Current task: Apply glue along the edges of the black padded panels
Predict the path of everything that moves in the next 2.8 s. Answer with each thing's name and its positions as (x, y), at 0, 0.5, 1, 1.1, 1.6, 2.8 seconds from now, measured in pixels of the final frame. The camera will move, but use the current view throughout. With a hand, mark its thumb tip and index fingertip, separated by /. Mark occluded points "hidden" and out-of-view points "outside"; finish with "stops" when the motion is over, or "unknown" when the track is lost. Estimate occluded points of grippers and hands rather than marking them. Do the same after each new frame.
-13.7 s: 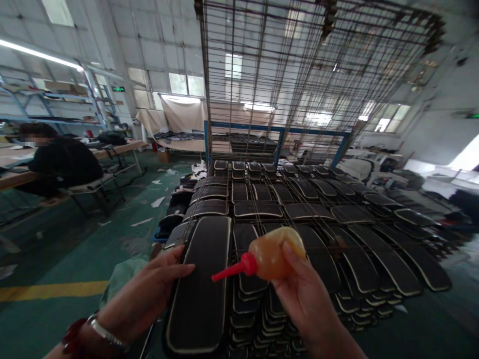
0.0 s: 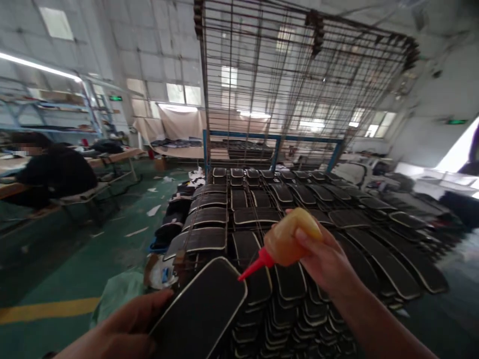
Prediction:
glue squeeze bottle with red nozzle: (287, 239) (294, 246) (289, 256) (286, 259) (273, 281) (264, 254)
black padded panel: (196, 317) (197, 313) (197, 308) (196, 309) (188, 318) (206, 292)
right hand: (296, 226)/(292, 214) (305, 238)/(303, 225) (300, 246)/(298, 238) (296, 249)/(297, 240) (285, 272)/(287, 251) (274, 245)/(273, 241)

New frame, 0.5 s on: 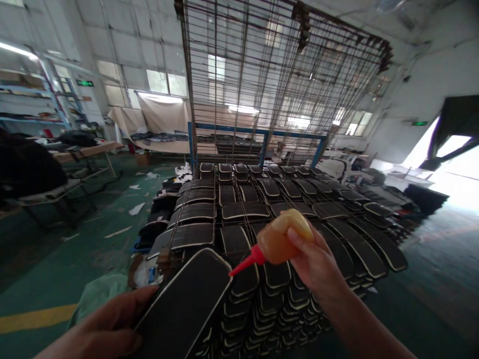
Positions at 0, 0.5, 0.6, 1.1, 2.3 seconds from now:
glue squeeze bottle with red nozzle: (279, 238) (274, 248) (271, 251) (259, 273) (251, 247)
black padded panel: (181, 311) (182, 306) (180, 308) (171, 317) (191, 289)
right hand: (289, 230)/(287, 217) (284, 238)/(283, 230) (281, 241)/(282, 232) (270, 264)/(272, 243) (260, 238)/(259, 234)

